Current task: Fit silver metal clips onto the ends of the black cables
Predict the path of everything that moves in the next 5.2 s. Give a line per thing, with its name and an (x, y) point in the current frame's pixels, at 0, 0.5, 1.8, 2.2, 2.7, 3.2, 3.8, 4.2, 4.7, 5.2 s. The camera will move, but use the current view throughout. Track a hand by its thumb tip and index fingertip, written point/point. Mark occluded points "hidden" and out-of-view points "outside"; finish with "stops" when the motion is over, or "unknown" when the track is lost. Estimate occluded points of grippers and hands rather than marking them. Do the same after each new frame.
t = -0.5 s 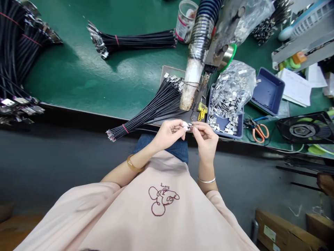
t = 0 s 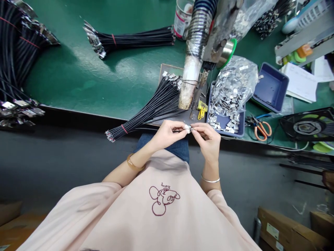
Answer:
small silver metal clip: (190, 128) (190, 130) (188, 124) (188, 125) (190, 119) (191, 119) (191, 119) (192, 128) stops
left hand: (189, 132)/(189, 134) (187, 134)/(188, 137) (187, 124)/(185, 130) (190, 124)/(185, 129) (188, 120)/(184, 126) (187, 121)/(184, 126) (186, 122)/(185, 126) (187, 128)/(188, 132) (189, 128)/(181, 137) (187, 131)/(186, 134)
right hand: (193, 131)/(191, 131) (193, 133)/(191, 134) (193, 132)/(193, 133) (192, 132)/(192, 134) (193, 125)/(192, 127) (193, 124)/(192, 125) (192, 123)/(191, 125) (198, 123)/(200, 126) (196, 130)/(195, 127) (209, 129)/(209, 127)

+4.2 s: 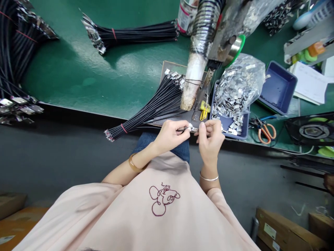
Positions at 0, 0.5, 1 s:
left hand: (189, 130)/(189, 134) (191, 130)/(182, 139) (189, 133)/(187, 136)
right hand: (200, 125)/(202, 128) (198, 132)/(197, 129) (211, 132)/(212, 129)

